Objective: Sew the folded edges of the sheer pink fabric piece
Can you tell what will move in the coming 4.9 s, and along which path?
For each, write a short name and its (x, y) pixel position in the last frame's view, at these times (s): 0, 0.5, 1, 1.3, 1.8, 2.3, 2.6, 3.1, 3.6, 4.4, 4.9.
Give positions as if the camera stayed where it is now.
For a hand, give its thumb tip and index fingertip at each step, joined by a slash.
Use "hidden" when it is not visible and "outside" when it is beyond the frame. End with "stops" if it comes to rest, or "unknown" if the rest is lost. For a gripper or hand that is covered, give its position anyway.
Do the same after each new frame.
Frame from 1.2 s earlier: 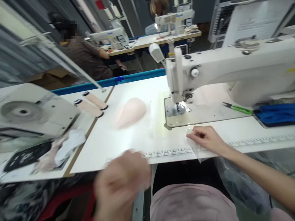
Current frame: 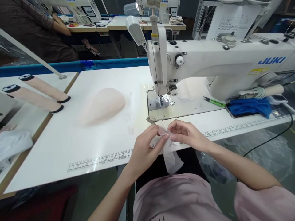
sheer pink fabric piece: (170, 149) (162, 144) (162, 127) (163, 122) (161, 118) (160, 119) (161, 119) (163, 118) (165, 115) stops
left hand: (168, 136)/(167, 140) (155, 128)/(151, 133) (162, 116)/(158, 117) (157, 112)/(155, 114) (157, 112)/(156, 114) (158, 111)/(156, 114) (157, 112)/(161, 110) (157, 114)/(157, 108) (162, 116)/(165, 111) (162, 114)/(165, 107) (162, 113)/(163, 107)
right hand: (168, 135)/(170, 134) (170, 123)/(175, 127) (166, 118)/(163, 116) (164, 114)/(166, 113) (163, 112)/(161, 111) (164, 113)/(159, 113) (165, 113)/(162, 114) (164, 109)/(164, 112) (165, 105)/(165, 107) (167, 106)/(165, 106) (167, 105)/(164, 103)

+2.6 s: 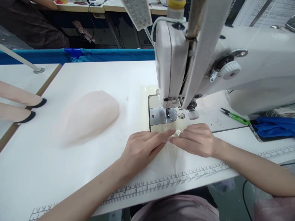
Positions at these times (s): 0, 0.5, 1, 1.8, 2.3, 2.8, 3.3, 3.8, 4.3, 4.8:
sheer pink fabric piece: (171, 149) (170, 139) (174, 135) (172, 132) (172, 132) (173, 132) (173, 129) (173, 120) (171, 133) (170, 131)
left hand: (166, 138)/(172, 134) (164, 132)/(163, 124) (170, 138)/(175, 130) (170, 134)/(174, 124) (170, 132)/(173, 123) (170, 144)/(169, 133) (154, 134)/(162, 140) (170, 124)/(165, 127) (169, 141)/(167, 141) (167, 147)/(175, 136)
right hand: (176, 138)/(173, 141) (173, 126)/(172, 129) (175, 121)/(174, 121) (177, 121)/(173, 119) (177, 120)/(173, 116) (179, 132)/(177, 130) (184, 131)/(182, 135) (184, 119)/(179, 123) (181, 133)/(179, 137) (180, 136)/(178, 140)

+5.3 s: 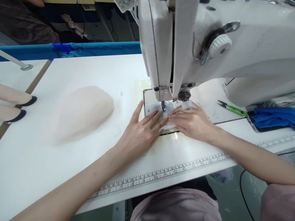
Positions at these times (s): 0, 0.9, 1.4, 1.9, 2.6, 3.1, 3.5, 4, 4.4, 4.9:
sheer pink fabric piece: (166, 123) (166, 121) (165, 118) (165, 116) (164, 114) (163, 114) (163, 114) (165, 119) (166, 119) (167, 118)
left hand: (162, 128)/(170, 119) (159, 133)/(169, 124) (160, 126)/(167, 116) (159, 123)/(167, 115) (158, 119)/(166, 111) (159, 119)/(169, 110) (162, 125)/(158, 120) (158, 123)/(167, 117) (161, 126)/(168, 115) (162, 125)/(168, 114)
right hand: (175, 120)/(169, 123) (173, 121)/(172, 126) (174, 116)/(170, 119) (174, 115)/(168, 116) (174, 112)/(167, 113) (175, 111)/(168, 112) (180, 111)/(172, 116) (177, 117)/(169, 118) (176, 115)/(170, 113) (175, 115)/(171, 114)

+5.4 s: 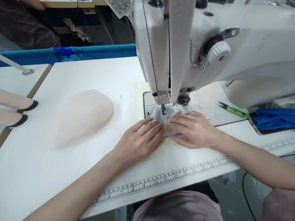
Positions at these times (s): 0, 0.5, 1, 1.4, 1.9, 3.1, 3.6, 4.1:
sheer pink fabric piece: (165, 122) (164, 120) (164, 119) (164, 117) (163, 115) (162, 112) (161, 120) (156, 135)
left hand: (164, 139)/(166, 130) (161, 137)/(167, 128) (160, 134)/(166, 125) (158, 133)/(166, 125) (162, 135)/(166, 125) (161, 124)/(164, 107) (154, 130)/(153, 122) (154, 117)/(152, 125)
right hand: (170, 137)/(170, 127) (172, 131)/(170, 132) (172, 128)/(170, 129) (173, 127)/(168, 127) (173, 126)/(168, 126) (170, 122)/(169, 115) (174, 119)/(172, 116) (169, 140)/(167, 142)

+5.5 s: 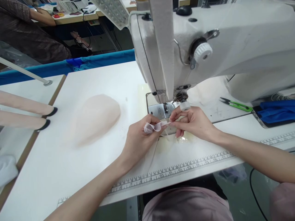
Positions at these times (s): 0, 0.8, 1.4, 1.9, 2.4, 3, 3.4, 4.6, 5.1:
sheer pink fabric piece: (160, 130) (160, 132) (160, 132) (160, 131) (160, 131) (160, 133) (161, 142) (169, 128) (169, 125)
left hand: (165, 126)/(159, 130) (163, 126)/(166, 127) (164, 126)/(165, 129) (163, 126)/(163, 130) (163, 127)/(162, 129) (162, 128)/(162, 130) (165, 134)/(172, 132) (166, 134)/(171, 127) (165, 130)/(172, 121)
right hand: (169, 125)/(172, 122) (169, 127)/(168, 126) (169, 127)/(167, 124) (169, 126)/(167, 125) (169, 127)/(167, 126) (169, 130)/(167, 129) (175, 134)/(172, 137) (172, 119)/(171, 123) (178, 119)/(172, 120)

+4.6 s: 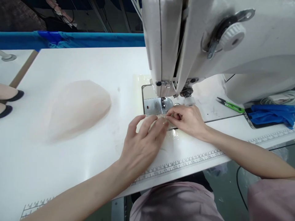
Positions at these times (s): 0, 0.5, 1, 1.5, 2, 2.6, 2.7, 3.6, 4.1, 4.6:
sheer pink fabric piece: (166, 124) (167, 121) (165, 118) (167, 116) (166, 117) (160, 116) (163, 113) (162, 117) (162, 112) (162, 110)
left hand: (163, 131)/(170, 124) (162, 126)/(170, 117) (161, 122)/(170, 113) (163, 122)/(168, 113) (162, 122)/(166, 114) (148, 115)/(156, 119) (155, 111)/(162, 114) (160, 130)/(170, 123) (158, 120)/(167, 112) (158, 125)/(168, 117)
right hand: (169, 115)/(169, 119) (176, 116)/(169, 116) (176, 115)/(170, 114) (176, 114)/(169, 112) (177, 112)/(169, 109) (171, 115)/(168, 117) (171, 111)/(167, 114) (174, 117)/(172, 123) (174, 110)/(170, 115) (170, 119)/(167, 116)

